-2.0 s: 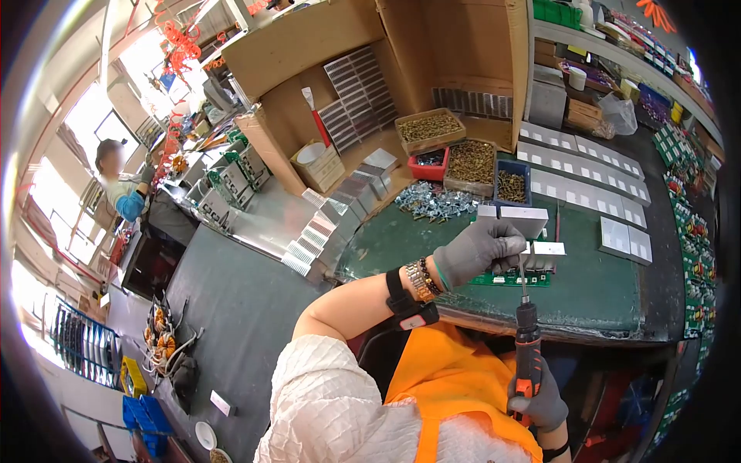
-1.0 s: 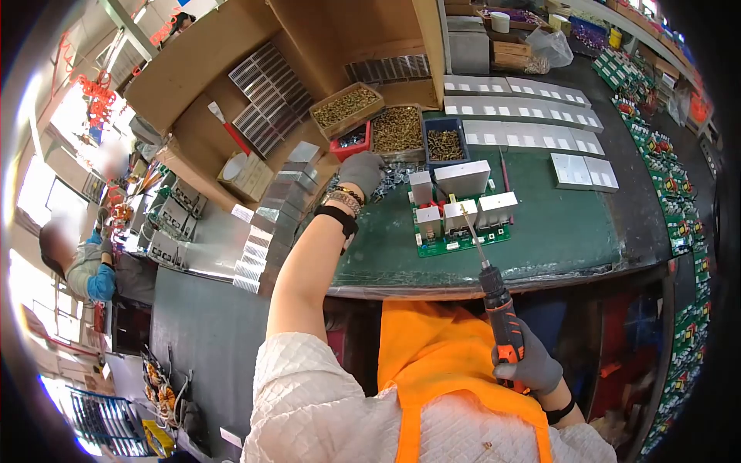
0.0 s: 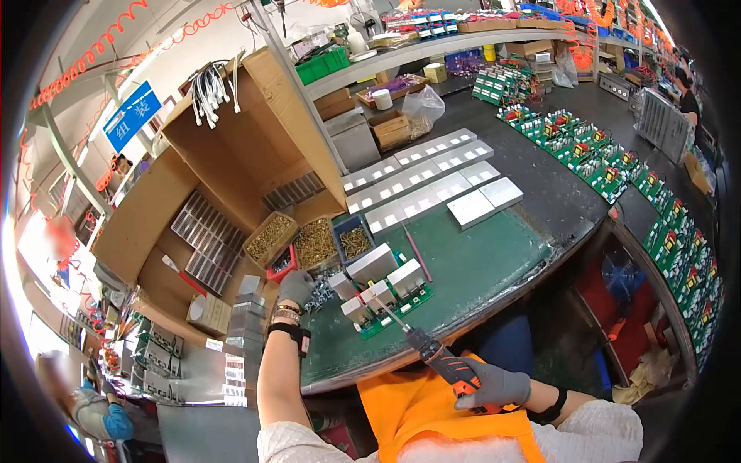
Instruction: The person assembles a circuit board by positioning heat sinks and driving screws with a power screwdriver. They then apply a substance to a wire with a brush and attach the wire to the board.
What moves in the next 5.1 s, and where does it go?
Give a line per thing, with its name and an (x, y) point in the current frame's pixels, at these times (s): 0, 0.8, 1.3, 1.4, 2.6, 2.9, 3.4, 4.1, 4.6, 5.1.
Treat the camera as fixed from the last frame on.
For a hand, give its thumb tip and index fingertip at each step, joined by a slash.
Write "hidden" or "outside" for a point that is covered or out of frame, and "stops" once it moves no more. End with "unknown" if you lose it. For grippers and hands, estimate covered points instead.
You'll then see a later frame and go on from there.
orange and black power screwdriver: (449, 366) (451, 355) (475, 359) (477, 358) (471, 347) (477, 361) (480, 353) (478, 354) (454, 361) (461, 363)
brass screw: (373, 294) (372, 278) (416, 290) (419, 289) hidden hidden hidden hidden hidden hidden
left hand: (312, 284)/(309, 284) (359, 279)/(355, 279) (407, 300)/(406, 296) (410, 301)/(409, 296) (403, 292)/(399, 256) (343, 239)/(343, 225) (353, 253)/(351, 246) (376, 240)/(376, 235) (376, 280)/(385, 284) (384, 284)/(388, 293)
right hand: (454, 407)/(448, 370) (454, 397)/(447, 355) (477, 394)/(472, 361) (477, 391)/(474, 361) (478, 372)/(467, 356) (479, 391)/(476, 367) (482, 386)/(476, 362) (482, 392)/(470, 359) (465, 396)/(451, 358) (475, 405)/(455, 375)

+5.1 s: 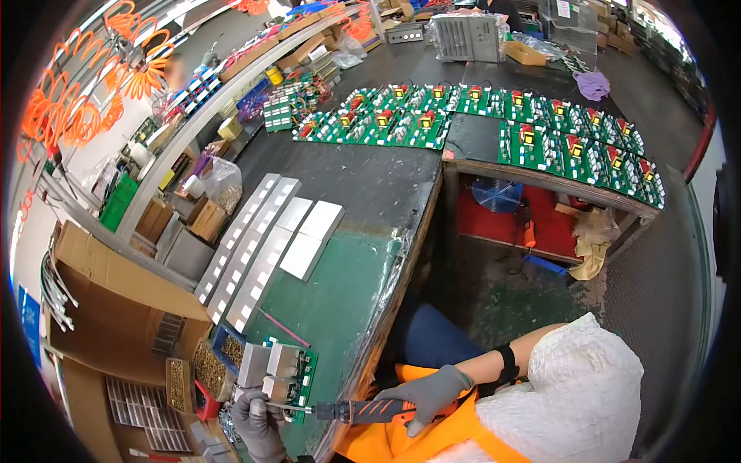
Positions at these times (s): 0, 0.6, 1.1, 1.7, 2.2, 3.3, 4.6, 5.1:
orange and black power screwdriver: (373, 411) (395, 380) (382, 383) (383, 384) (385, 383) (375, 391) (377, 372) (378, 381)
left hand: (253, 396)/(265, 397) (302, 377)/(270, 348) (293, 378)/(265, 348) (295, 375)/(266, 348) (296, 374)/(266, 347) (296, 374)/(266, 348) (305, 364)/(274, 355) (302, 363)/(272, 355)
right hand: (413, 437)/(381, 418) (418, 408)/(401, 382) (401, 400)/(392, 389) (401, 407)/(392, 390) (404, 406)/(390, 385) (391, 406)/(382, 401) (400, 377)/(385, 382) (394, 385)/(383, 393)

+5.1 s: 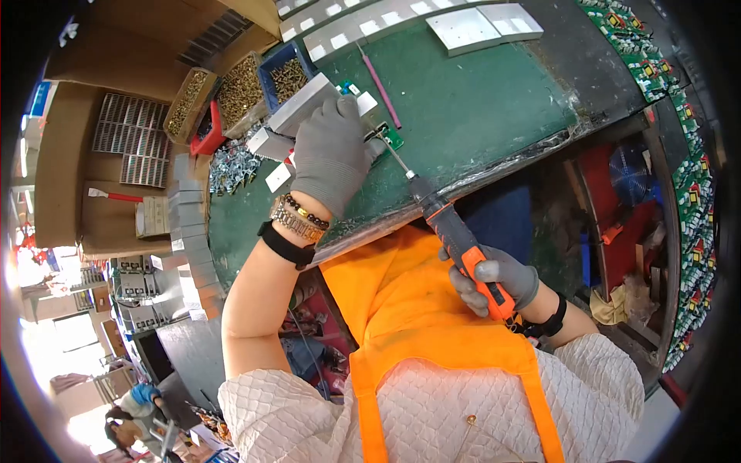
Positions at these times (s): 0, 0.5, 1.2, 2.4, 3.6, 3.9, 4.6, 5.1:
orange and black power screwdriver: (461, 243) (519, 188) (465, 88) stops
green circuit board with heat sinks: (326, 131) (275, 151) (294, 152) stops
bunch of black and white wires with yellow tips: hidden hidden hidden (248, 190) (349, 186) (307, 241) (343, 315) (321, 304)
left hand: (375, 145)/(347, 110) (212, 147)/(219, 134) (310, 222)/(316, 204) (198, 243)/(237, 153) (283, 192)/(325, 159) (266, 214)/(314, 180) (345, 297)/(405, 275) (329, 260)/(327, 235)
right hand: (484, 272)/(446, 257) (523, 226)/(527, 164) outside (337, 281)/(336, 262) (478, 284)/(481, 277) (476, 278)/(474, 262) (349, 292)/(332, 275) (315, 264)/(312, 250)

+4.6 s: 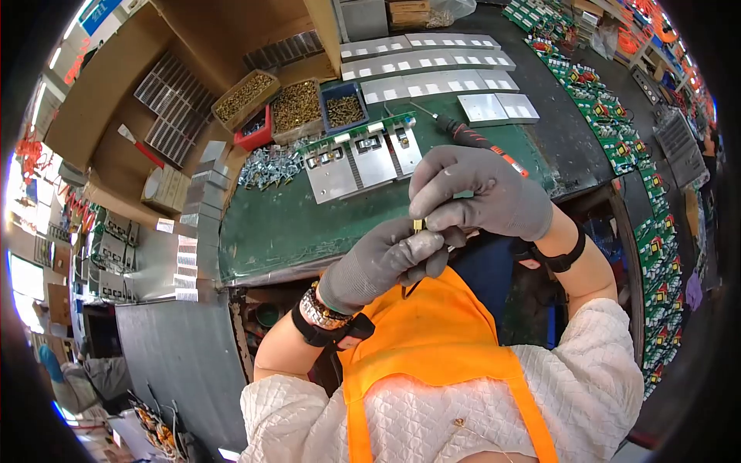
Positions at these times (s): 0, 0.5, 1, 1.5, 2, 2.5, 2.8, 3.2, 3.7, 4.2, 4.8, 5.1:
bunch of black and white wires with yellow tips: (417, 252) (389, 254) (377, 263) (373, 274) (361, 282) (330, 272) (295, 282) (242, 291) (222, 290) (221, 289) (236, 276) (239, 276)
red-handled brush: (144, 148) (144, 148) (144, 148) (144, 148) (144, 148) (144, 148) (144, 148) (144, 148) (142, 150) (158, 140) (205, 104) (212, 98)
left hand: (433, 227)/(454, 237) (408, 218)/(403, 206) (379, 210)/(391, 210) (377, 229)/(389, 233) (367, 231)/(384, 234) (331, 250)/(349, 249) (288, 222)/(293, 209) (226, 239)/(234, 235) (208, 269)/(214, 266) (204, 257)/(213, 256) (224, 216)/(232, 220) (228, 216)/(235, 220)
right hand: (435, 225)/(424, 214) (402, 215)/(404, 203) (394, 209)/(396, 197) (391, 222)/(387, 215) (380, 224)/(383, 217) (338, 197)/(353, 185) (282, 197)/(300, 185) (214, 232)/(226, 216) (142, 163)/(141, 157) (125, 148)/(123, 130) (173, 163)/(198, 167) (180, 152)/(203, 159)

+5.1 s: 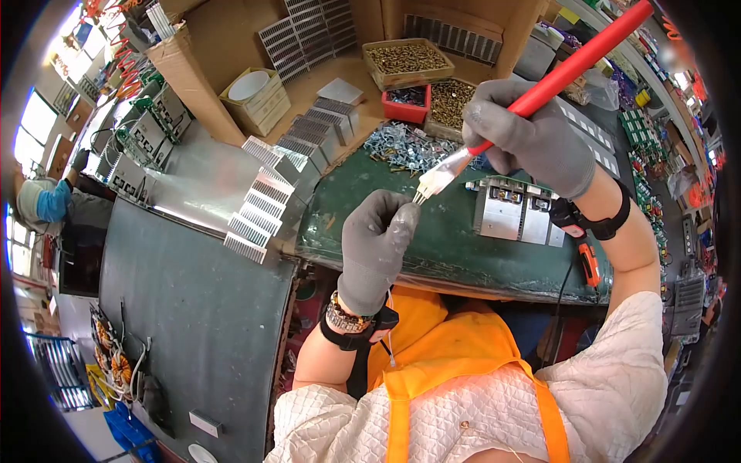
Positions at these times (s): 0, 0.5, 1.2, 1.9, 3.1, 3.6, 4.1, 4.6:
orange and black power screwdriver: (587, 260) (587, 260) (587, 260) (587, 260) (587, 260) (583, 250) (631, 270) (666, 274)
bunch of black and white wires with yellow tips: (389, 284) (394, 289) (395, 283) (375, 255) (382, 220) (441, 169) (437, 184) (437, 184)
red-handled brush: (538, 96) (542, 94) (543, 93) (288, 6) (261, 42) stops
left hand: (412, 207)/(410, 213) (425, 213)/(423, 218) (416, 208)/(415, 213) (414, 224)/(409, 224) (439, 150)/(432, 154) (465, 76)/(458, 73) (397, 63)/(394, 61) (542, 169)/(537, 164)
right hand: (464, 113)/(472, 141) (484, 101)/(487, 140) (476, 98)/(476, 124) (276, 16)/(262, 19) (604, 260)/(602, 250) (583, 255)/(576, 241) (609, 287)/(630, 274) (690, 294)/(685, 285)

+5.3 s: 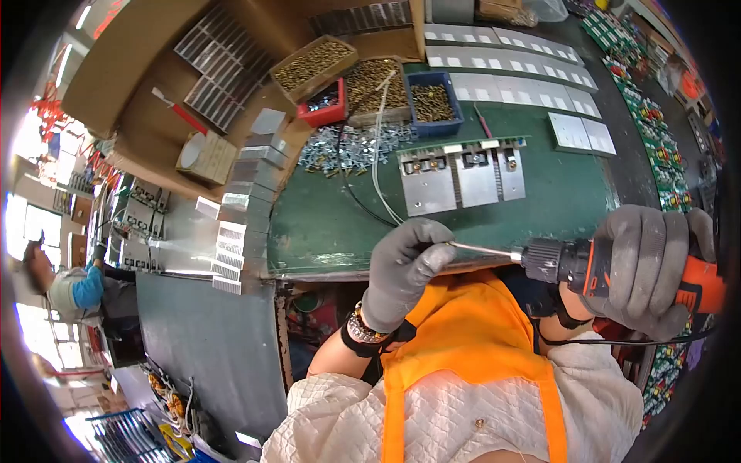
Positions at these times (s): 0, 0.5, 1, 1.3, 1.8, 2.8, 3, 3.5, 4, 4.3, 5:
orange and black power screwdriver: (619, 270) (632, 203) (615, 194) (573, 195) (572, 204) (603, 266) (600, 266) (596, 280) (639, 258) (643, 251) (625, 231)
brass screw: (452, 243) (462, 227) hidden hidden hidden (452, 246) (448, 238) (449, 240) (486, 222) (507, 214) (488, 204)
small metal clip: hidden hidden hidden hidden hidden (409, 230) (421, 233) (446, 239) (483, 220) (504, 213) (485, 204)
left hand: (451, 249)/(446, 241) (352, 128)/(354, 109) (341, 88)/(336, 87) (339, 88)/(337, 85) (339, 89)/(333, 77) (401, 237)/(398, 227) (419, 242)/(414, 230) (426, 248)/(417, 237) (368, 140)/(376, 131) (373, 80)/(368, 79) (365, 93)/(366, 96)
right hand: (663, 320)/(695, 248) (681, 206)/(673, 134) (669, 213)/(663, 177) (668, 180)/(637, 185) (674, 195)/(642, 198) (644, 315)/(677, 230) (639, 316)/(675, 238) (629, 342)/(663, 271) (678, 293)/(697, 221) (680, 277)/(695, 206) (668, 280)/(693, 177)

